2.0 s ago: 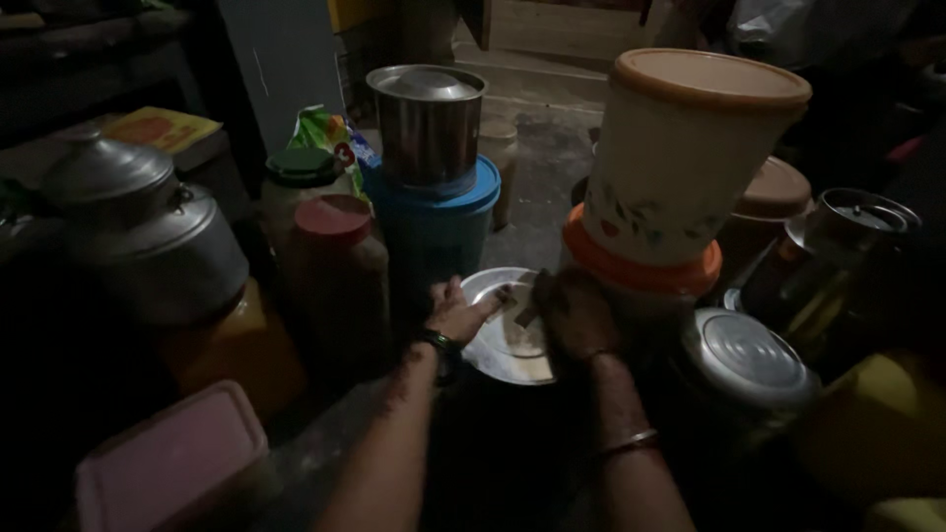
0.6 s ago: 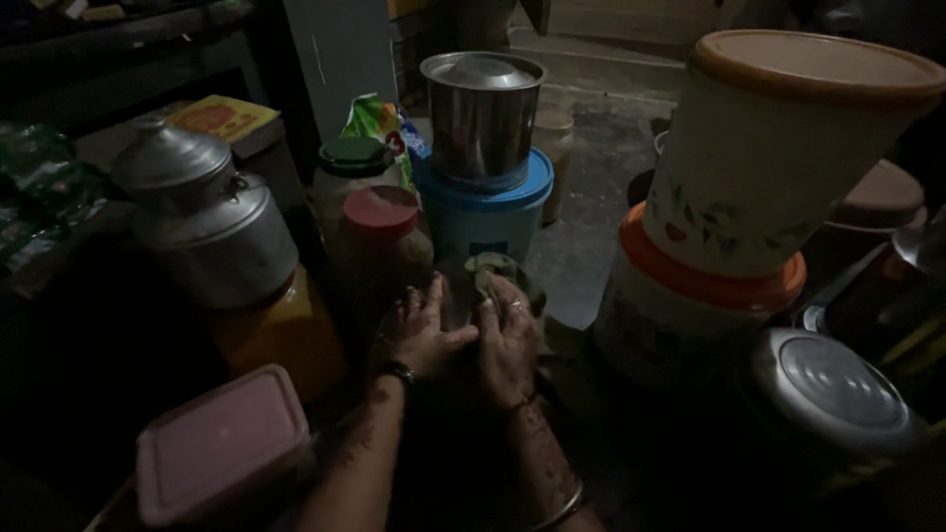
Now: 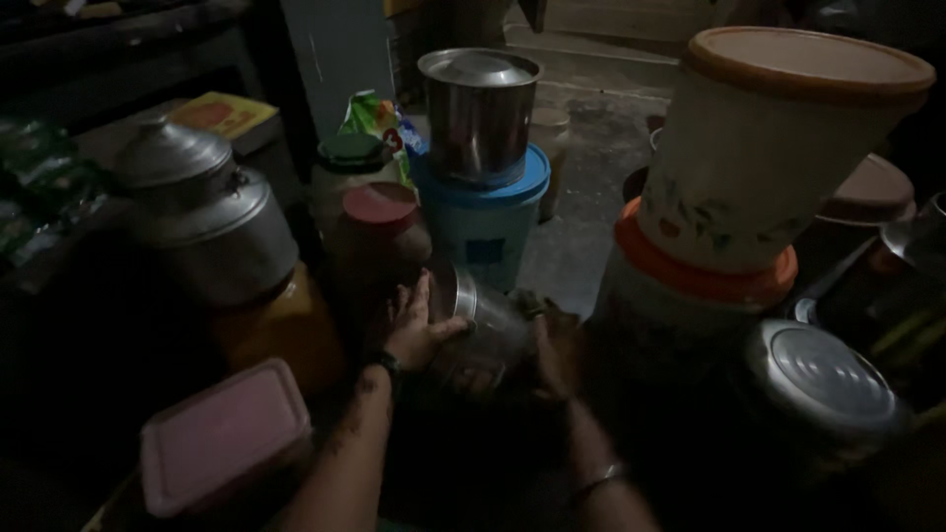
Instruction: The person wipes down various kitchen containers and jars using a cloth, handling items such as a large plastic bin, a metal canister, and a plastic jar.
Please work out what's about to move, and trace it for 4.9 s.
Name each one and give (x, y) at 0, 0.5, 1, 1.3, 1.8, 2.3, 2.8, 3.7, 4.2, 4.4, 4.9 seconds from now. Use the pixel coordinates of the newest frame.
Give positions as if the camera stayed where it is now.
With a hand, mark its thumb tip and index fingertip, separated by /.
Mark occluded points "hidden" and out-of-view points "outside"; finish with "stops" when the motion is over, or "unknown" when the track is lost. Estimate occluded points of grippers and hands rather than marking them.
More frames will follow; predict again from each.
steel canister with stickered lid: (476, 337) (470, 343) (446, 346) (450, 346) (509, 350) (506, 360) (452, 346) (548, 332) (527, 342) (509, 343) (495, 355)
olive green cloth: (547, 318) (556, 346) (519, 314) (524, 304) (590, 367) (560, 339) (525, 307) hidden hidden hidden hidden
left hand: (466, 321)/(423, 272) (455, 317)/(422, 272) (431, 305)/(386, 281) (424, 312)/(373, 294) (513, 333)/(490, 271) (501, 362)/(498, 300) (424, 339)/(402, 283) (575, 347)/(533, 286) (523, 314)/(488, 269) (500, 341)/(441, 302) (507, 328)/(465, 278)
right hand: (535, 314)/(534, 295) (540, 341)/(548, 320) (490, 318)/(494, 302) (501, 308)/(501, 292) (591, 373)/(609, 371) (574, 374)/(581, 367) (511, 307)/(513, 292) (611, 323)/(620, 309) (575, 363)/(595, 353) (594, 332)/(609, 326) (554, 351)/(565, 341)

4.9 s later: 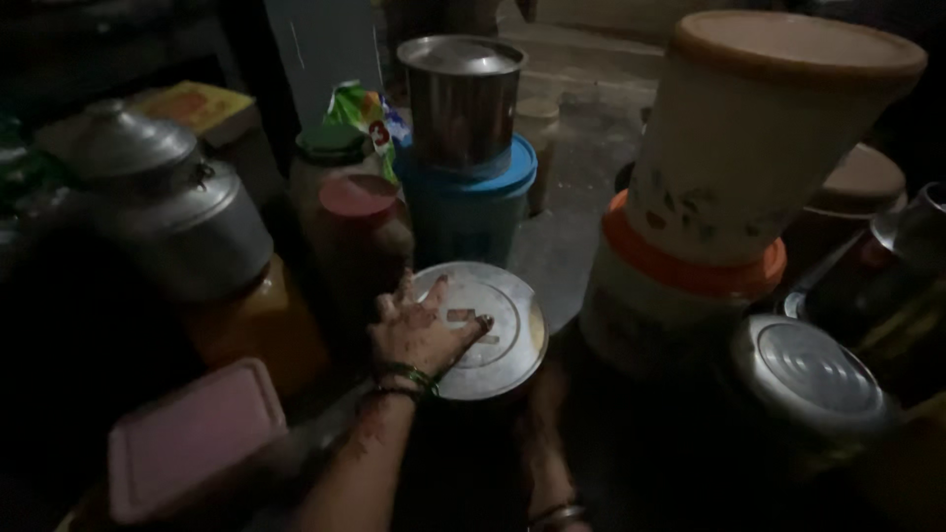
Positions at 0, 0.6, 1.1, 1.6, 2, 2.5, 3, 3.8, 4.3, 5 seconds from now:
steel canister with stickered lid: (473, 349) (471, 358) (473, 349) (464, 357) (450, 376) (478, 307) (468, 313) (500, 312) (539, 327) (498, 325)
olive green cloth: hidden (563, 385) (481, 342) (479, 343) (512, 343) (541, 254) (527, 255) hidden hidden hidden
left hand: (486, 321)/(445, 268) (444, 332)/(413, 304) (369, 312)/(393, 300) (426, 417)/(411, 310) (405, 434)/(412, 320) (496, 318)/(475, 239) (514, 243)/(481, 239) (530, 252)/(491, 218) (576, 310)/(526, 273) (467, 276)/(418, 238)
right hand: (537, 345)/(550, 335) (557, 372)/(559, 360) (408, 347)/(401, 319) (449, 385)/(449, 350) (498, 368)/(514, 341) (547, 239)/(539, 231) (503, 279)/(531, 242) (574, 318)/(578, 306) (589, 409)/(582, 397) (858, 121)/(865, 89)

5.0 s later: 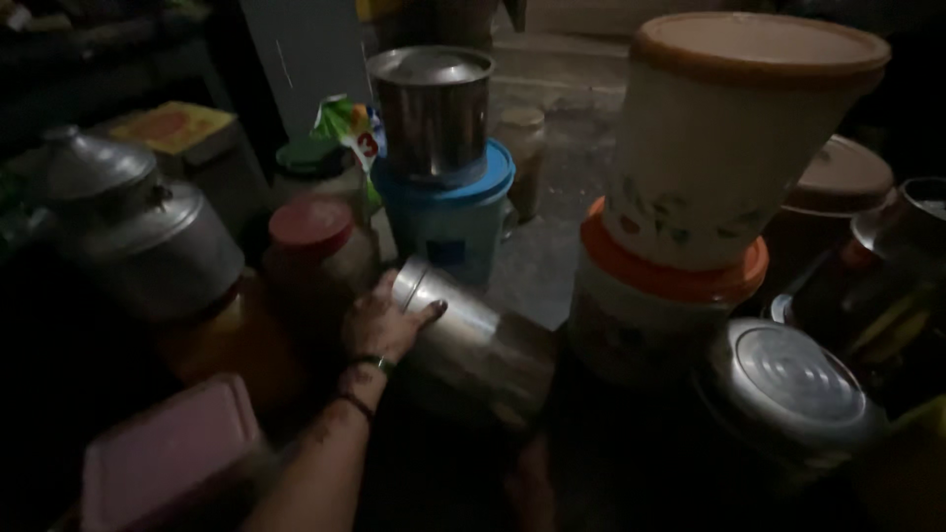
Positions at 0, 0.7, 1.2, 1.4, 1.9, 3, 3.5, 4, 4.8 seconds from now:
steel canister with stickered lid: (476, 352) (484, 351) (490, 352) (488, 352) (495, 370) (508, 400) (522, 387) (517, 393) (531, 400)
olive green cloth: hidden hidden hidden hidden hidden (551, 338) (462, 371) (430, 337) (464, 333)
left hand: (441, 305)/(391, 268) (461, 308)/(421, 265) (467, 309)/(422, 265) (465, 313)/(421, 269) (489, 324)/(454, 271) (530, 444)/(522, 371) (382, 353)/(413, 328) (365, 345)/(437, 317) (452, 359)/(437, 336)
right hand: (804, 129)/(802, 99) (615, 317)/(620, 289) (553, 387)/(562, 369) (555, 389)/(563, 372) (559, 380)/(568, 368) (539, 374)/(538, 360) (471, 364)/(459, 351) (415, 358)/(415, 338) (459, 350)/(466, 333)

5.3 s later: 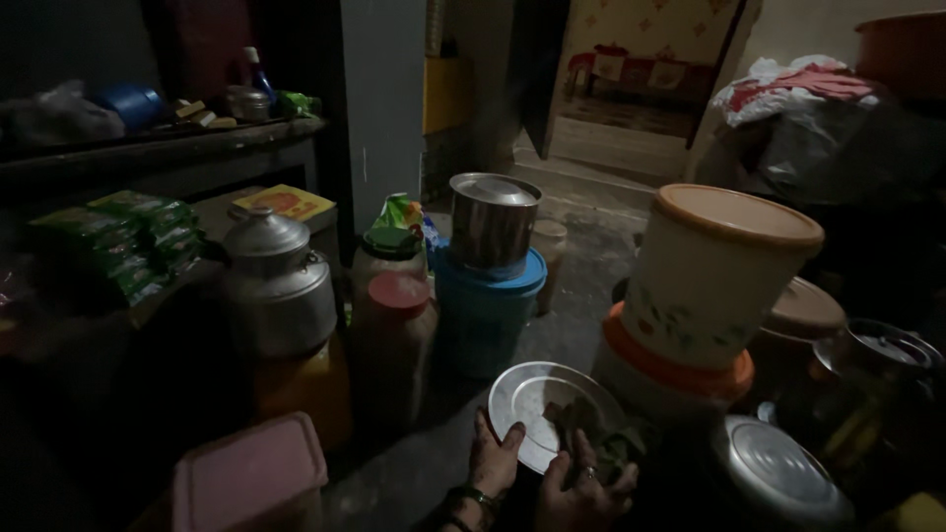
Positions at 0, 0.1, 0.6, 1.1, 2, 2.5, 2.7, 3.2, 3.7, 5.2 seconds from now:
steel canister with stickered lid: (547, 429) (542, 415) (527, 361) (539, 353) stops
olive green cloth: (599, 436) (579, 420) (566, 354) (549, 351) (473, 388) (468, 383) (475, 371) (481, 366) (469, 359) (469, 386)
plastic jar with red lid: (395, 352) (395, 352) (395, 335) (439, 361) (473, 426) (466, 427) (477, 418) (487, 416) (474, 416) (471, 428)
left hand: (522, 428)/(477, 415) (513, 409)/(476, 396) (434, 319)/(392, 281) (461, 352)/(425, 320) (471, 377)/(452, 349) (477, 404)/(456, 356) (473, 396)/(448, 356) (448, 369)/(450, 349) (466, 380)/(437, 349) (476, 409)/(470, 391)
right hand: (563, 456)/(584, 436) (551, 437)/(568, 422) (546, 369)/(556, 358) (534, 349)/(532, 353) (481, 416)/(465, 393) (475, 401)/(462, 376) (466, 408)/(452, 358) (477, 370)/(503, 357) (482, 366)/(500, 355) (484, 404)/(468, 387)

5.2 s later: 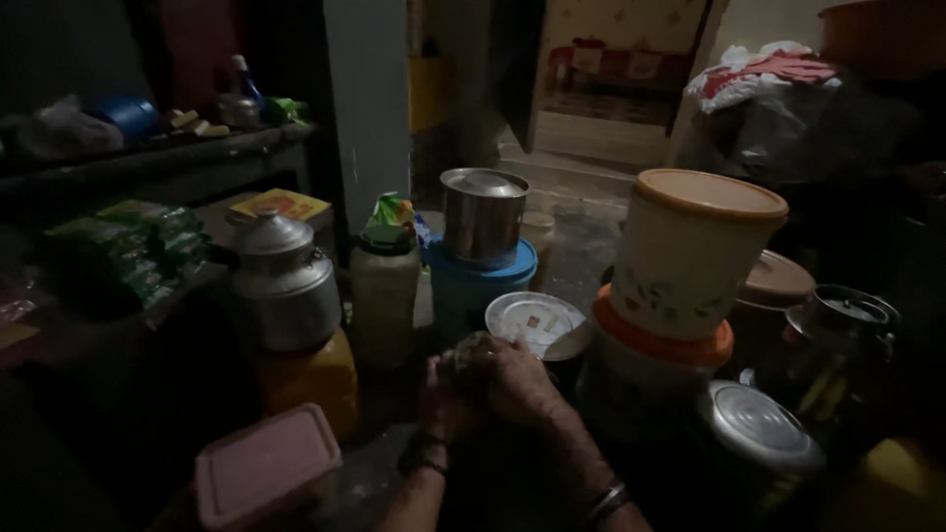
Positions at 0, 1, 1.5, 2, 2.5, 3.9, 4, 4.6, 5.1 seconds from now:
plastic jar with red lid: (476, 399) (525, 370) (525, 370) (525, 370) (525, 370) (525, 370) (525, 370) (552, 364) (561, 369)
large floral plastic bin with tan lid: (692, 254) (695, 239) (703, 219) (567, 128) outside outside outside hidden hidden
left hand: (480, 382)/(473, 366) (658, 195)/(654, 224) (671, 195)/(632, 213) (526, 94)/(495, 123) outside (468, 263)/(450, 244) (506, 292)/(490, 278) (564, 342)/(532, 306) (565, 384)/(524, 312)
right hand: (489, 372)/(472, 358) (768, 186)/(788, 243) (764, 174)/(783, 200) (610, 103)/(627, 95) outside (487, 307)/(479, 284) (529, 334)/(537, 311) (540, 385)/(569, 328) (553, 453)/(554, 440)

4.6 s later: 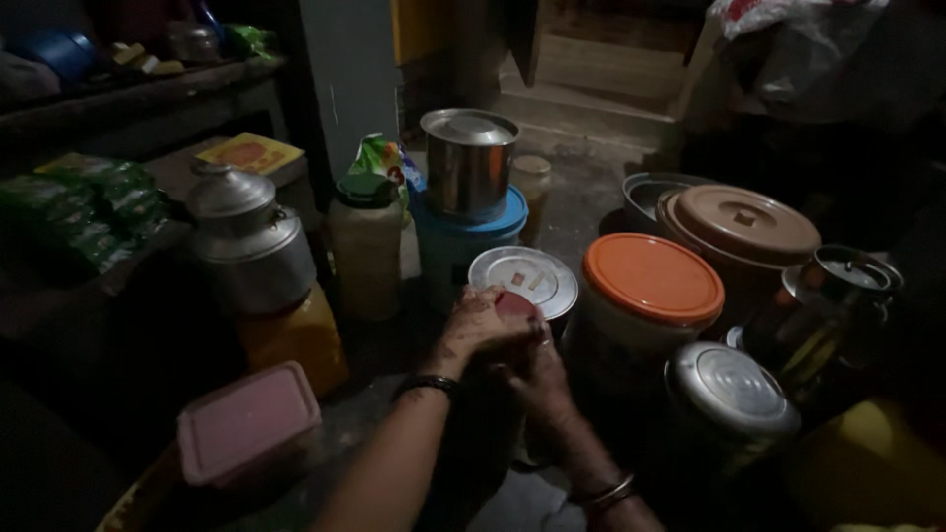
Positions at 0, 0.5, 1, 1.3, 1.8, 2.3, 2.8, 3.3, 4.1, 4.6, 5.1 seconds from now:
olive green cloth: hidden hidden (585, 348) (490, 328) (511, 319) (562, 352) (500, 339) (447, 325) (485, 340) (481, 354) (442, 363)
plastic jar with red lid: (510, 355) (518, 362) (516, 367) (496, 392) (497, 378) (509, 397) (468, 385) (428, 392) (438, 409) (442, 420) (458, 418)
left hand: (530, 326)/(501, 285) (529, 370)/(491, 293) (525, 372)/(489, 296) (513, 353)/(493, 307) (505, 363)/(481, 308) (537, 341)/(491, 294) (482, 347)/(448, 306) (434, 350)/(408, 311) (428, 380)/(422, 320) (424, 410)/(419, 334) (424, 388)/(405, 347)
right hand: (506, 367)/(538, 310) (524, 424)/(527, 410) (575, 354)/(587, 337) (500, 344)/(494, 310) (509, 324)/(499, 303) (572, 350)/(574, 333) (502, 365)/(504, 347) (459, 353)/(462, 335) (484, 351)/(481, 331) (476, 365)/(480, 350) (450, 374)/(463, 363)

